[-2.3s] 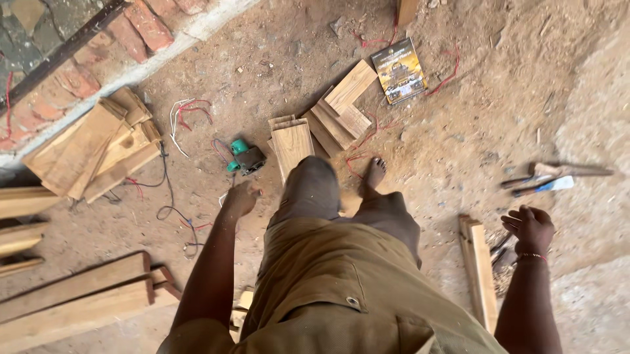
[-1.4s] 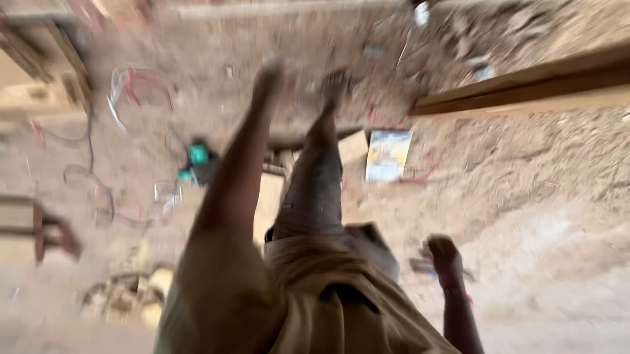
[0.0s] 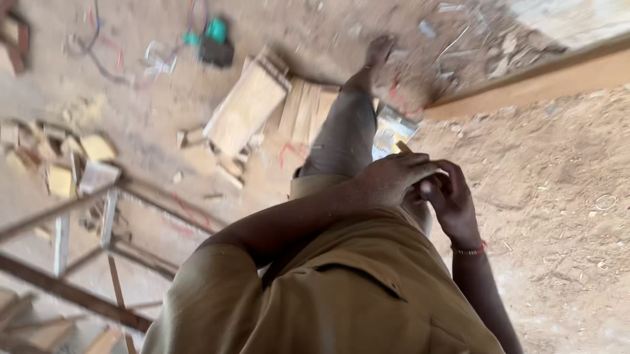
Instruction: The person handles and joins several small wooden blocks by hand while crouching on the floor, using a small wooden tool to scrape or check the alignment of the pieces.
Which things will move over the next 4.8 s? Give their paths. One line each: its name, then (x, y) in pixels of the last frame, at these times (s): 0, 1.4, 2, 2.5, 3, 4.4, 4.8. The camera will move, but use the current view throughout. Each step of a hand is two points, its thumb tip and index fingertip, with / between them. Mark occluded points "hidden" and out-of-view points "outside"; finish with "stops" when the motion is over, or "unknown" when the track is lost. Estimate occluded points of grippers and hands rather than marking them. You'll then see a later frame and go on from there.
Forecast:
small wooden marking gauge: (411, 159) (377, 107) (363, 92) (339, 91) (331, 84) (312, 88) (313, 93)
short wooden plank: (329, 128) (329, 128) (286, 80) (234, 111) (250, 95) (273, 69) (270, 72)
left hand: (412, 190)/(434, 170) (337, 125)/(336, 127) (343, 98)/(338, 100) (309, 110)/(300, 109) (320, 106)/(307, 94) (326, 99)/(307, 82) (323, 98)/(307, 81)
right hand: (425, 186)/(429, 167) (382, 116)/(380, 111) (366, 106)/(363, 101) (344, 99)/(342, 91) (332, 89)/(334, 82) (305, 80)/(315, 74) (317, 53)/(324, 53)

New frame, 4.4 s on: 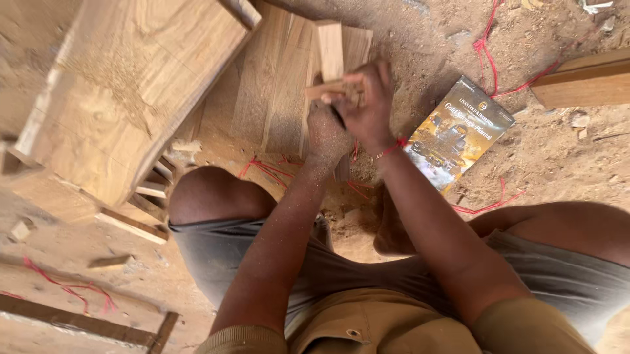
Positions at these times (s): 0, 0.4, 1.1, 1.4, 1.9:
small wooden marking gauge: (337, 90) (338, 100) (341, 116) (337, 132) (340, 113)
short wooden plank: (334, 93) (340, 96) (314, 89) (316, 91) (321, 93)
left hand: (350, 105)/(312, 70) (345, 103)/(311, 67) (327, 26)/(297, 7) (330, 32)/(324, 35) (334, 34)/(327, 37)
right hand: (321, 72)/(345, 59) (344, 5)/(361, 7) (332, 121)/(351, 105) (324, 137)/(345, 120) (321, 114)/(344, 100)

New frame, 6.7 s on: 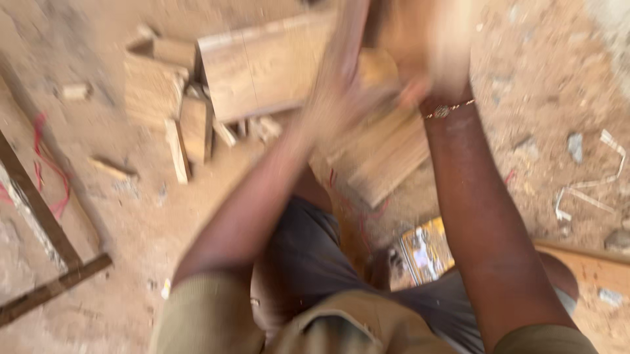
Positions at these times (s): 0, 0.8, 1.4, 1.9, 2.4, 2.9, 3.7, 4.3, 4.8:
small wooden marking gauge: hidden (370, 7) (325, 8) (350, 15) (409, 130) (418, 128) (456, 128) (403, 111) (414, 103)
short wooden plank: (345, 54) (338, 72) (339, 65) (359, 76) (396, 150) (403, 149) (391, 138) (388, 134) (397, 133)
left hand: (365, 41)/outside (354, 61)/(316, 37) (363, 35)/(332, 23) (385, 37)/(356, 21) (412, 149)/(403, 132) (420, 153)/(406, 128) (396, 143)/(390, 108) (409, 133)/(404, 120) (408, 135)/(397, 110)
right hand: outside/(421, 9) (370, 20)/(370, 10) (313, 16)/outside (342, 18)/(362, 5) (397, 131)/(418, 126) (417, 122)/(433, 120) (458, 122)/(464, 127) (390, 111)/(411, 110) (405, 101)/(425, 101)

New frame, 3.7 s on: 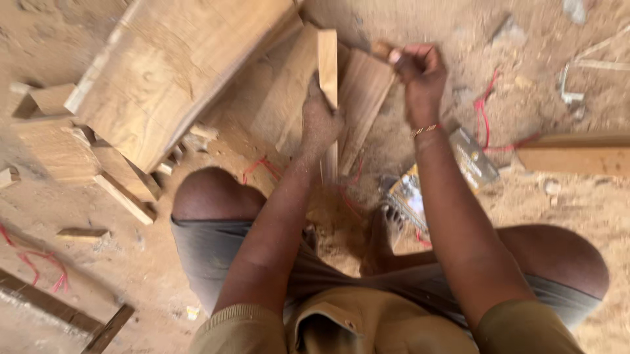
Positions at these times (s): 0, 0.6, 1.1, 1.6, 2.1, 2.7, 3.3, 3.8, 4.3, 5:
small wooden marking gauge: (397, 57) (326, 65) (333, 50) (331, 60) (384, 75) (353, 108) (347, 118) (346, 118) (348, 87) (337, 89)
short wooden plank: (329, 100) (312, 88) (319, 77) (320, 82) (339, 59) (354, 68) (337, 67) (335, 74) (335, 61) (329, 44)
left hand: (337, 103)/(312, 64) (347, 84)/(337, 67) (347, 88)/(324, 59) (352, 85)/(335, 66) (358, 50)/(329, 22) (350, 30)/(346, 34) (346, 34)/(324, 9) (351, 39)/(338, 31) (349, 32)/(341, 34) (349, 11)/(332, 9)
right hand: (397, 49)/(407, 50) (311, 71)/(334, 59) (320, 53)/(344, 42) (316, 43)/(339, 32) (387, 73)/(397, 76) (337, 114)/(360, 100) (333, 124)/(354, 110) (330, 122)/(351, 110) (328, 95)/(347, 87) (320, 98)/(342, 85)

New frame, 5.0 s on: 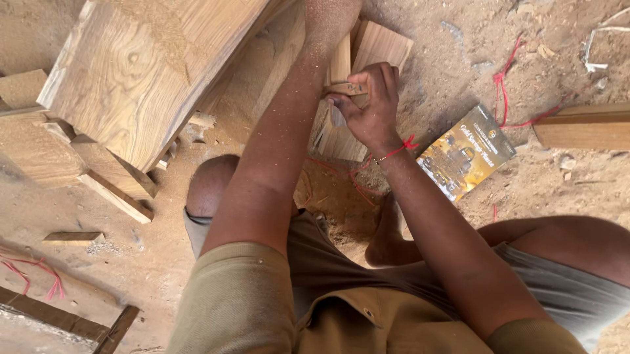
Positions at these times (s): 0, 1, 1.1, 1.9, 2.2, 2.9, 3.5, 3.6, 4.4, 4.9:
small wooden marking gauge: (348, 88) (345, 113) (358, 58) (494, 206) (518, 183) (519, 185) (526, 150) (508, 147) (339, 220) (291, 348)
short wooden plank: (341, 51) hidden hidden (368, 49) outside stops
short wooden plank: (369, 79) (369, 79) (369, 79) (369, 79) (369, 79) (382, 92) (344, 149) (319, 225) (292, 301) (301, 318)
right hand: (329, 98)/(353, 84) (336, 112)/(359, 102) (332, 73)/(356, 63) (479, 206)/(503, 189) (512, 191)/(537, 172) (513, 191)/(528, 167) (573, 146)/(545, 139) (542, 146)/(500, 144) (348, 242)/(341, 207) (259, 346)/(291, 313)

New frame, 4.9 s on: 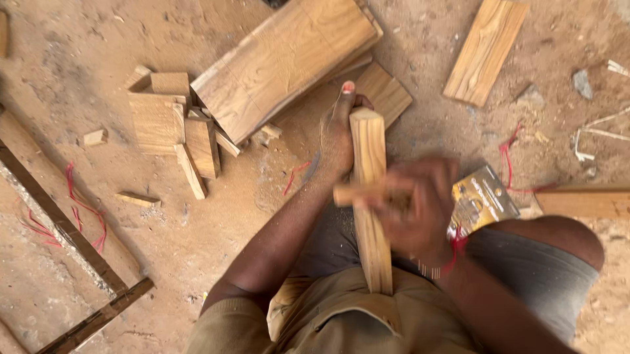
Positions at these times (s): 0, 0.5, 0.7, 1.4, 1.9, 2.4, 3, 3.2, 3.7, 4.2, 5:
small wooden marking gauge: (376, 194) (383, 192) (373, 112) (362, 166) (368, 116) (441, 184) (413, 130) (383, 147) (365, 122) (358, 110) (408, 144)
short wooden plank: (372, 202) (375, 204) (373, 202) (343, 96) (365, 113) (362, 106) (380, 144) (351, 157) (359, 174) (371, 192) (348, 122)
left hand: (343, 89)/(367, 118) (348, 102)/(369, 123) (343, 108)/(374, 116) (316, 57)/(329, 58) (331, 63)/(348, 65) (335, 46)/(360, 56) (326, 45)/(344, 62) (328, 50)/(351, 79) (341, 64)/(356, 66) (350, 87)/(350, 83) (309, 101)/(343, 103)
right hand: (353, 192)/(386, 165) (360, 180)/(387, 167) (366, 128)/(398, 105) (351, 170)/(374, 153) (351, 133)/(378, 117) (436, 180)/(451, 171) (395, 139)/(378, 137) (371, 143)/(368, 139) (376, 130)/(380, 112) (351, 124)/(377, 103) (408, 148)/(417, 136)

